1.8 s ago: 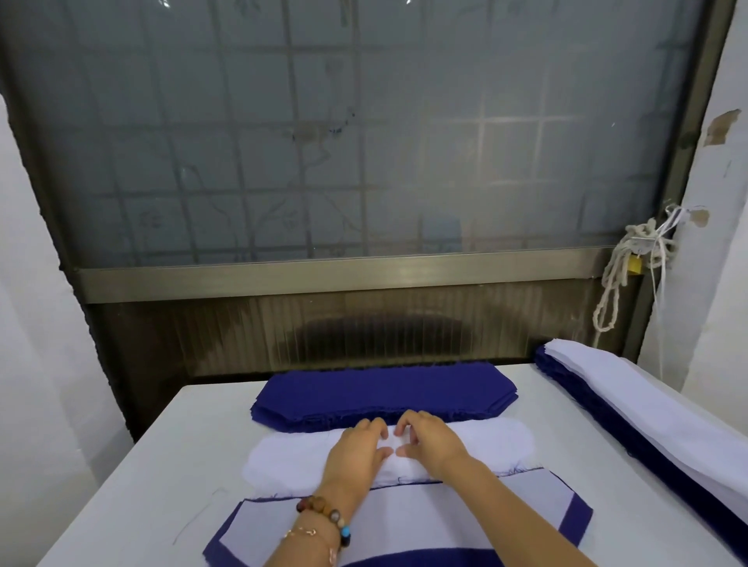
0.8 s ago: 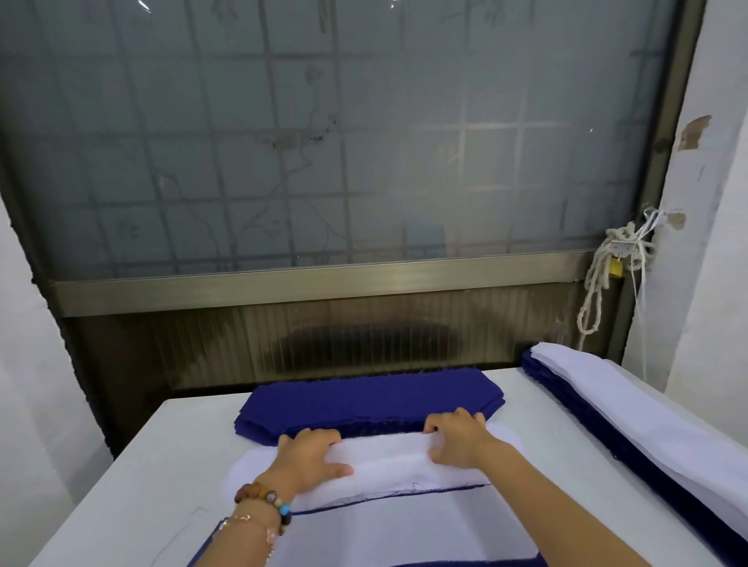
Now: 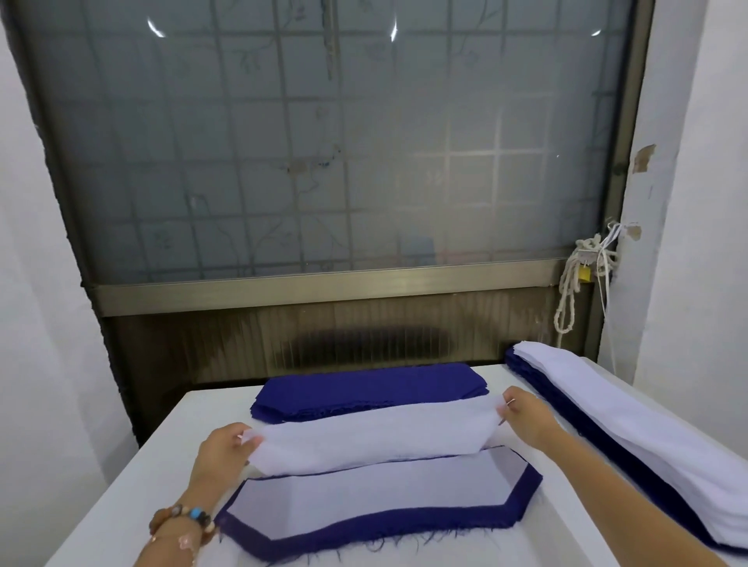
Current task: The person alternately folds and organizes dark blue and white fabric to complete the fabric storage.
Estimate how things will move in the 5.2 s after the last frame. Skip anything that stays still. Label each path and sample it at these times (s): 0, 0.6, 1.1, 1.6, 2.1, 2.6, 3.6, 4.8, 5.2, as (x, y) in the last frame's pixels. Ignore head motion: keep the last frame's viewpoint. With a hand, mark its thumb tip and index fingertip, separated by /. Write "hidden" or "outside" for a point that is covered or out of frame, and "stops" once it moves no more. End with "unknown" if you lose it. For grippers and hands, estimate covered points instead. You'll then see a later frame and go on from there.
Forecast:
white fabric piece: (374, 436) (381, 467) (383, 490) stops
left hand: (260, 437)/(254, 439) (252, 471)/(238, 478) (252, 487)/(240, 494) (277, 456)/(274, 440) (349, 401)/(356, 376) (362, 375)/(362, 369) (369, 373)/(364, 371) (368, 373)/(364, 370) (365, 367)/(365, 370)
right hand: (504, 406)/(504, 410) (514, 438)/(518, 437) (516, 460)/(516, 454) (477, 432)/(475, 418) (397, 400)/(386, 382) (382, 376)/(379, 365) (371, 375)/(375, 372) stops

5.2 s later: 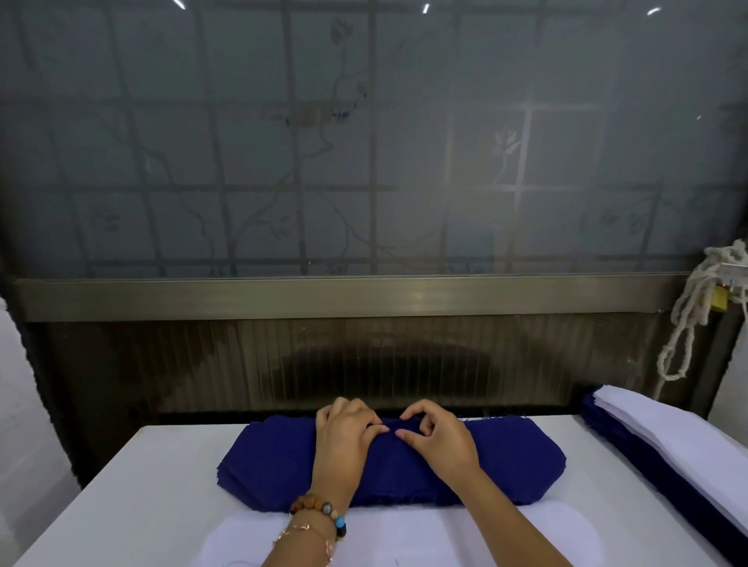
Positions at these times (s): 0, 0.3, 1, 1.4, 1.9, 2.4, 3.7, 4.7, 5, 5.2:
dark blue fabric piece: (390, 456) (389, 455) (394, 455) (396, 450) outside outside stops
left hand: (386, 417)/(385, 420) (384, 415)/(385, 411) (263, 450)/(254, 450) (235, 443)/(234, 452) outside outside (375, 441)/(375, 438) (391, 431)/(391, 419) (393, 434)/(398, 403) (396, 435)/(394, 420)
right hand: (395, 431)/(403, 420) (394, 434)/(396, 421) (520, 443)/(528, 432) (562, 430)/(571, 439) outside outside (414, 444)/(402, 418) (402, 432)/(402, 425) (403, 435)/(399, 419) (401, 433)/(401, 426)

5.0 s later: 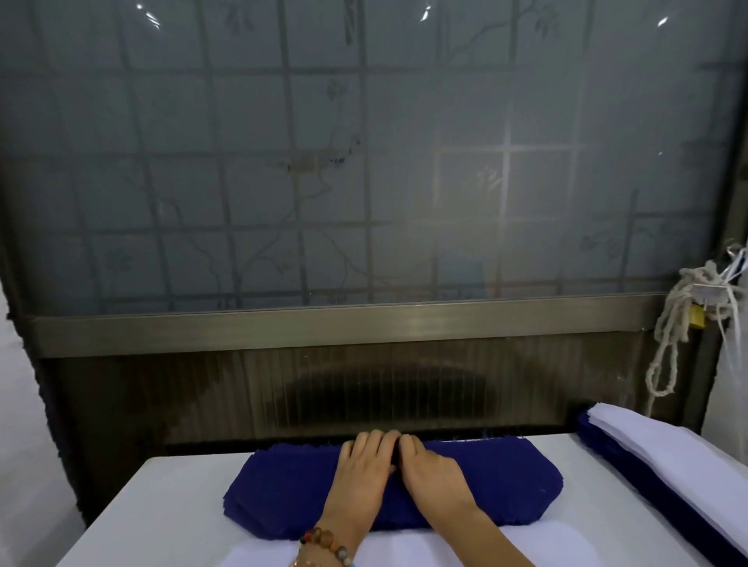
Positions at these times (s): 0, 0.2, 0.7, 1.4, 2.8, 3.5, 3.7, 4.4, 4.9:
dark blue fabric piece: (394, 482) (394, 482) (394, 482) (393, 481) (390, 480) (403, 542) outside outside outside
left hand: (394, 459)/(398, 427) (398, 459)/(395, 444) (395, 454)/(388, 448) (397, 458)/(392, 446) (269, 463)/(268, 467) (202, 526)/(209, 541) outside outside outside
right hand: (404, 459)/(400, 443) (402, 457)/(402, 450) (406, 457)/(405, 450) (406, 453)/(401, 435) (504, 446)/(518, 451) (581, 492)/(610, 511) outside outside outside

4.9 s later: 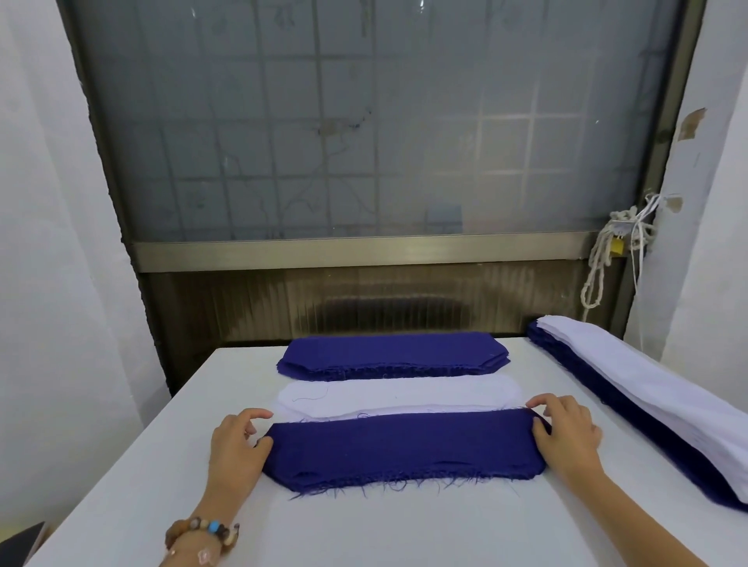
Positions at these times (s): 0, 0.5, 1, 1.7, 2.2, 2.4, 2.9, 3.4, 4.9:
white fabric piece: (399, 395) (399, 395) (399, 395) (397, 401) (396, 400) (399, 401) (406, 399) (393, 400) (402, 439)
left hand: (263, 439)/(270, 419) (351, 376)/(364, 367) (390, 379)/(390, 373) (396, 379)/(389, 376) (392, 375)/(389, 377) (388, 376)/(388, 374) (370, 381)/(365, 378) (295, 382)/(289, 379) (265, 430)/(280, 428)
right hand: (541, 421)/(530, 409) (438, 378)/(426, 372) (398, 383)/(397, 373) (396, 379)/(394, 377) (395, 383)/(397, 374) (419, 382)/(422, 372) (495, 380)/(496, 372) (502, 374)/(510, 369) (541, 409)/(526, 404)

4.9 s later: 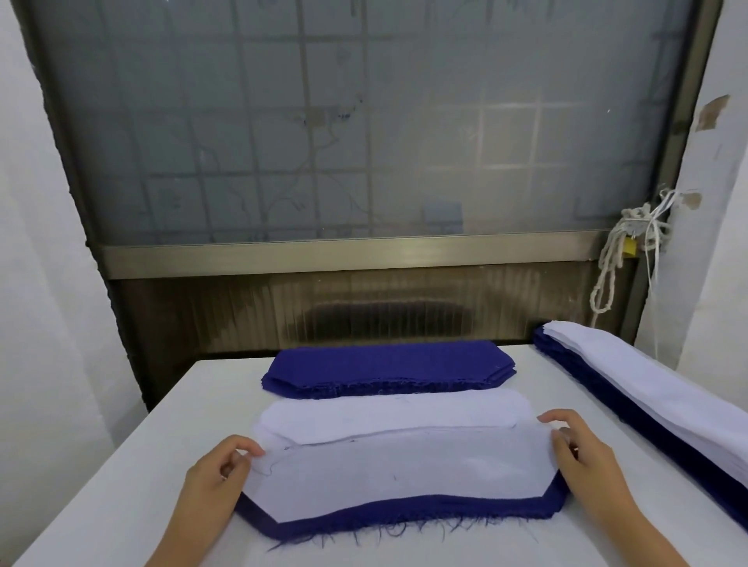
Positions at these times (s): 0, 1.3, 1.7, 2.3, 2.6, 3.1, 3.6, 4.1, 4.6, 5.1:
left hand: (243, 462)/(260, 459) (382, 393)/(384, 379) (381, 396)/(381, 392) (386, 395)/(383, 401) (388, 398)/(388, 391) (390, 393)/(383, 390) (399, 403)/(399, 391) (393, 400)/(386, 395) (340, 400)/(332, 395) (307, 405)/(295, 404)
right hand: (557, 433)/(540, 428) (413, 404)/(412, 393) (411, 403)/(414, 400) (410, 401)/(413, 397) (411, 400)/(405, 378) (410, 396)/(412, 388) (413, 426)/(414, 412) (403, 420)/(407, 410) (462, 393)/(465, 382) (490, 392)/(495, 384)

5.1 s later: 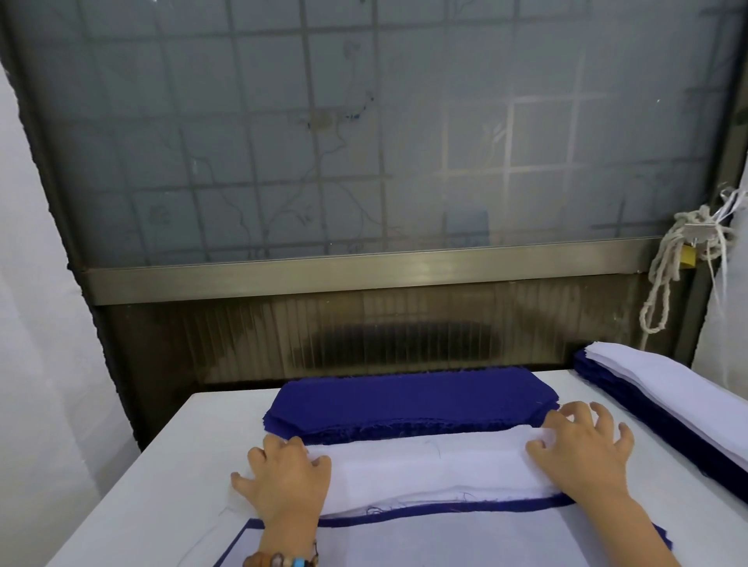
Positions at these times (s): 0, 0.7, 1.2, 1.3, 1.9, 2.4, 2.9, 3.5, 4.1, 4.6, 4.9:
white fabric piece: (427, 469) (422, 467) (417, 461) (417, 462) (428, 542) stops
left hand: (315, 453)/(302, 451) (300, 453)/(277, 456) (279, 423)/(258, 420) (270, 428)/(250, 426) (249, 536)/(240, 528) (234, 538)/(227, 512) (378, 411)/(379, 381) (393, 372)/(383, 367) (392, 374)/(394, 372) (366, 379)/(360, 376) (309, 384)/(301, 383)
right hand: (534, 435)/(539, 424) (549, 422)/(555, 417) (567, 411)/(564, 401) (579, 416)/(575, 404) (627, 513)/(617, 495) (626, 512)/(614, 479) (446, 417)/(431, 383) (408, 374)/(412, 365) (408, 378)/(408, 369) (437, 380)/(442, 374) (502, 380)/(510, 371)

